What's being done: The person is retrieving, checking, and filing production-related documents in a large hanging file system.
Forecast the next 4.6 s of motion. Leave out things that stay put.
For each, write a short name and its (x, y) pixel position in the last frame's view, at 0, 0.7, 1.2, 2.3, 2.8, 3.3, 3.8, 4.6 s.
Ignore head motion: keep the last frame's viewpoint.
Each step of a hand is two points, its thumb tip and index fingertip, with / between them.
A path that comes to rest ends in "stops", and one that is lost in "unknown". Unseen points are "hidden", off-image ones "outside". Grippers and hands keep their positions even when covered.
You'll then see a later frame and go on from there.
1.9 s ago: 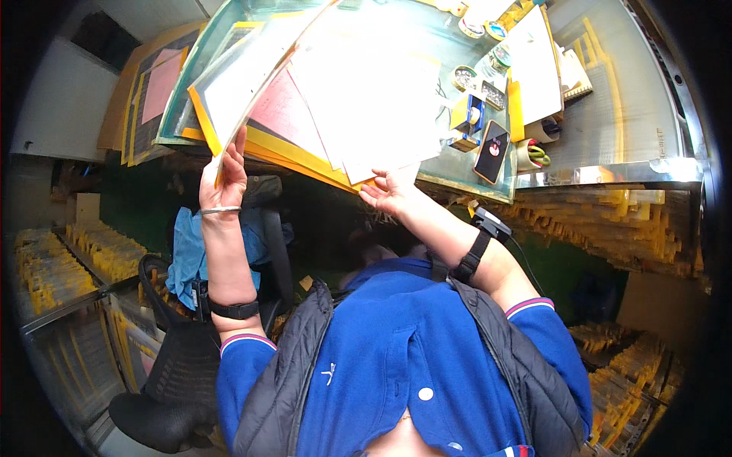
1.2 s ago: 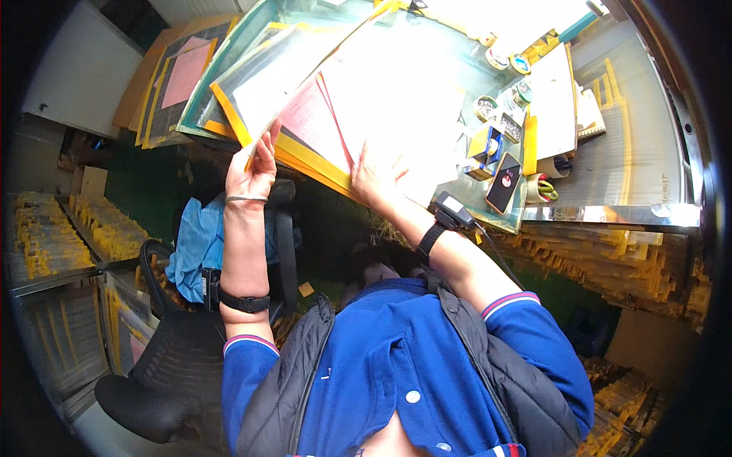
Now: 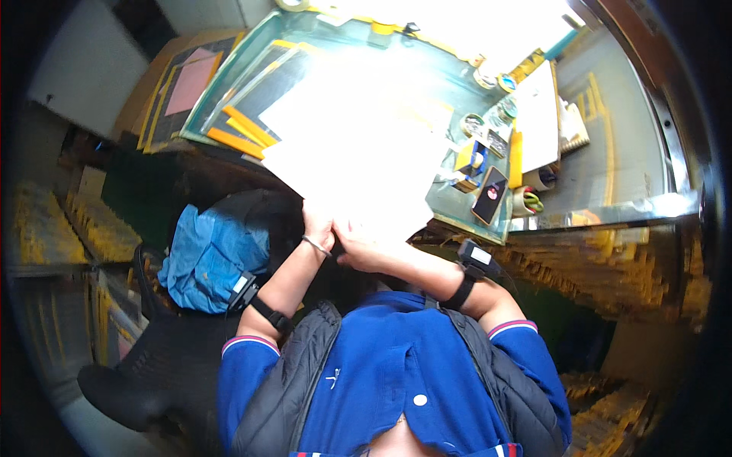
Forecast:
pink form with yellow corner tab: (300, 160) (270, 130) (270, 116) (281, 111) (295, 106) (293, 109) (284, 115) (375, 124)
pink form in clear sleeve: (372, 177) (381, 176) (419, 164) (429, 181) (438, 171) (439, 177) (443, 186) (522, 227)
pair of pink sleeved forms: (324, 154) (295, 124) (319, 107) (356, 95) (370, 84) (370, 86) (371, 87) (476, 120)
left hand: (332, 196)/(330, 189) (331, 195)/(326, 178) (332, 176)/(334, 164) (310, 170)/(323, 192) (293, 158)/(320, 177) (293, 163)/(316, 185) (290, 169)/(324, 166) (395, 191)/(407, 193)
right hand: (340, 248)/(340, 221) (429, 197)/(437, 176) (471, 203)/(475, 188) (475, 207)/(475, 198) (480, 201)/(478, 191) (482, 204)/(481, 195) (485, 212)/(482, 204) (535, 264)/(530, 258)

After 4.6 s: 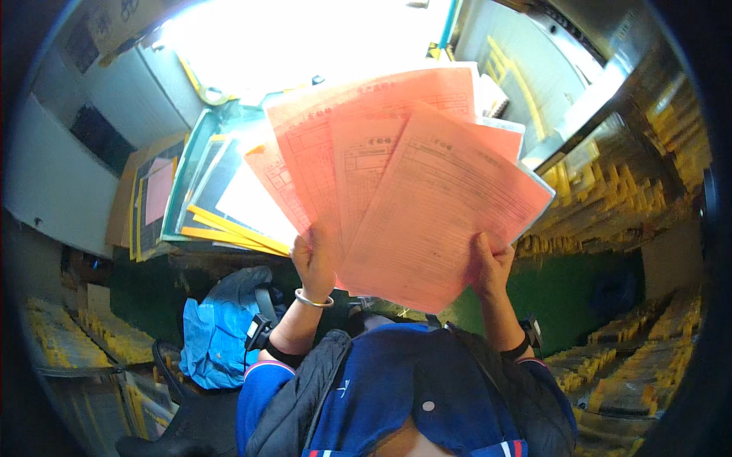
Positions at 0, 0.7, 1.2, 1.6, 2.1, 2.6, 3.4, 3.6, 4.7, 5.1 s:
pink form with yellow corner tab: (278, 185) (630, 233) (657, 240) (666, 233) (665, 235) (664, 235) (664, 234) (667, 234) (588, 250) (248, 227)
pink form in clear sleeve: (440, 211) (599, 277) (621, 289) (639, 295) (640, 301) (642, 301) (642, 302) (644, 302) (596, 283) (616, 243)
pair of pink sleeved forms: (355, 143) (594, 207) (628, 233) (650, 243) (655, 256) (657, 260) (658, 260) (660, 259) (650, 242) (653, 203)
left hand: (311, 230)/(325, 228) (564, 248)/(560, 257) (612, 256)/(610, 254) (634, 253)/(631, 255) (639, 257)/(636, 256) (640, 258)/(640, 258) (639, 258)/(638, 257) (642, 257)/(642, 257) (508, 242)/(502, 241) (234, 242)/(234, 241)
right hand: (480, 238)/(475, 235) (598, 302)/(597, 294) (614, 315)/(614, 308) (630, 325)/(631, 320) (633, 333)/(632, 330) (633, 335)/(633, 332) (634, 336)/(635, 332) (635, 336)/(635, 332) (615, 302)/(611, 289) (612, 272)/(605, 258)

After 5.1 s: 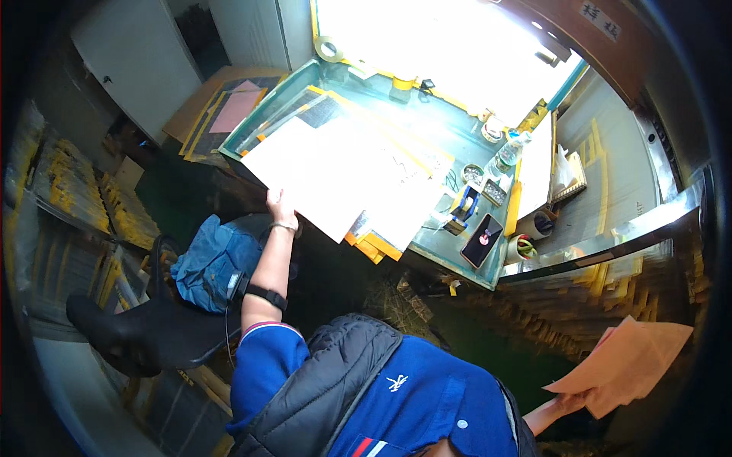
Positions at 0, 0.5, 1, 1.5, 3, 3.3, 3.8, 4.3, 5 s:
pink form with yellow corner tab: (309, 177) (326, 134) (598, 347) hidden hidden hidden hidden hidden hidden
pink form in clear sleeve: (612, 368) (571, 387) (587, 426) (598, 442) (602, 438) (576, 445) (579, 430) stops
pair of pink sleeved forms: (661, 348) (625, 380) (616, 359) (623, 389) (618, 427) (567, 442) (574, 426) (593, 427) (588, 428)
left hand: (288, 184)/(288, 183) (328, 149)/(311, 146) (603, 388)/(608, 376) (620, 406)/(621, 405) (624, 418)/(622, 416) (606, 424)/(607, 418) (605, 405)/(603, 403) (592, 403)/(590, 401) (586, 407)/(585, 405)
right hand: (593, 393)/(595, 376) (560, 424)/(561, 412) (572, 451)/(574, 446) outside outside/(589, 456) outside/(573, 456) (572, 443)/(570, 443) (581, 435)/(577, 435) (576, 433)/(573, 433)

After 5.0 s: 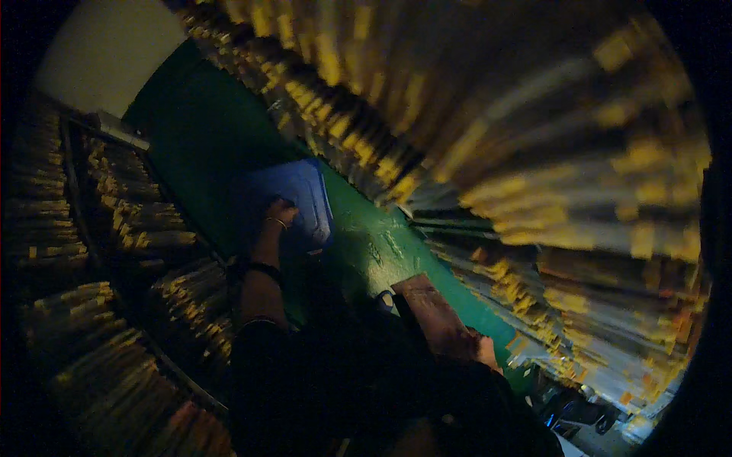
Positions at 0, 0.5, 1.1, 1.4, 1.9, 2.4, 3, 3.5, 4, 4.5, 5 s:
pink form in clear sleeve: (435, 318) (455, 350) (432, 314) (403, 285) (503, 335) (586, 421) hidden hidden hidden hidden hidden
pair of pink sleeved forms: (428, 306) (458, 340) (486, 317) (418, 313) (447, 295) stops
blue plastic stool: (284, 206) (374, 255) (374, 311) (374, 311) (374, 311) (374, 311) (374, 311) (374, 311) (374, 311) hidden hidden
left hand: (297, 212)/(289, 208) (379, 259)/(374, 256) (352, 198)/(349, 194) (351, 227)/(355, 222) (482, 296)/(529, 278) unknown
right hand: (468, 339)/(465, 332) (474, 372)/(472, 365) (444, 343)/(437, 344) (402, 313)/(398, 320) (498, 383)/(505, 376) outside/(597, 440) unknown

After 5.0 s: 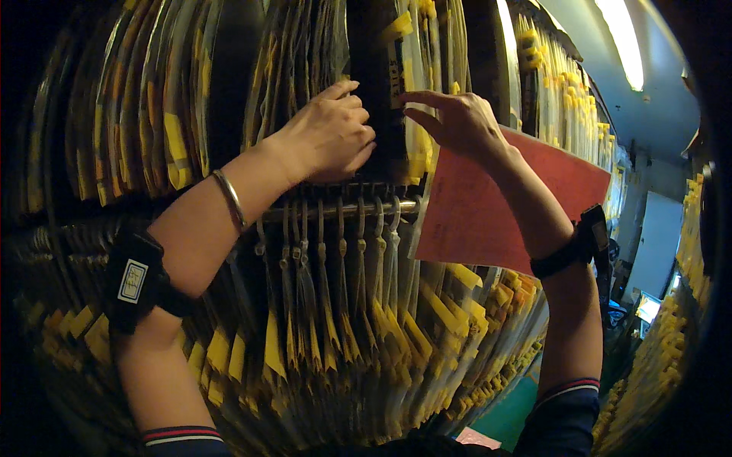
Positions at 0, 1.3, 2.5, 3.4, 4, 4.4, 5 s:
pink form in clear sleeve: (498, 206) (419, 185) (407, 194) (278, 142) (293, 179) (313, 191) (305, 191)
left hand: (366, 146)/(359, 140) (276, 88)/(308, 87) (273, 78)/(296, 66) (161, 65)/(164, 30) (148, 82)/(168, 71) (153, 82)/(164, 79) (162, 70)/(169, 51)
right hand: (409, 113)/(405, 99) (328, 76)/(337, 70) (349, 64)/(353, 59) (171, 64)/(177, 38) (205, 79)/(209, 59) (251, 60)/(262, 50) (256, 59)/(267, 50)

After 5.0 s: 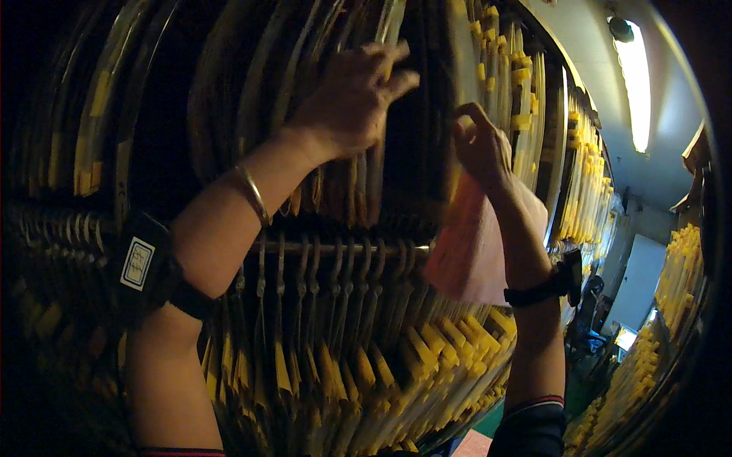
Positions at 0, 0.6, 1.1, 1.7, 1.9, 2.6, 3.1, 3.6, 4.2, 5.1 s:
pink form in clear sleeve: (480, 240) (468, 226) (471, 237) (464, 203) (473, 205) (509, 222) (412, 229) (405, 235) (414, 234) (385, 236)
left hand: (385, 96)/(405, 83) (390, 91)/(388, 47) (398, 104)/(378, 89) (390, 92)/(382, 70) (379, 95)/(381, 77) (365, 76)/(375, 64) (363, 68)/(369, 61) (363, 66)/(372, 60) (364, 67)/(374, 62) (345, 58)/(360, 37)
right hand: (451, 123)/(457, 116) (410, 81)/(421, 98) (437, 88)/(442, 104) (416, 84)/(418, 61) (416, 90)/(402, 76) (431, 84)/(423, 84) (406, 84)/(394, 74) (414, 81)/(404, 74) (416, 83)/(410, 77) (361, 88)/(391, 78)

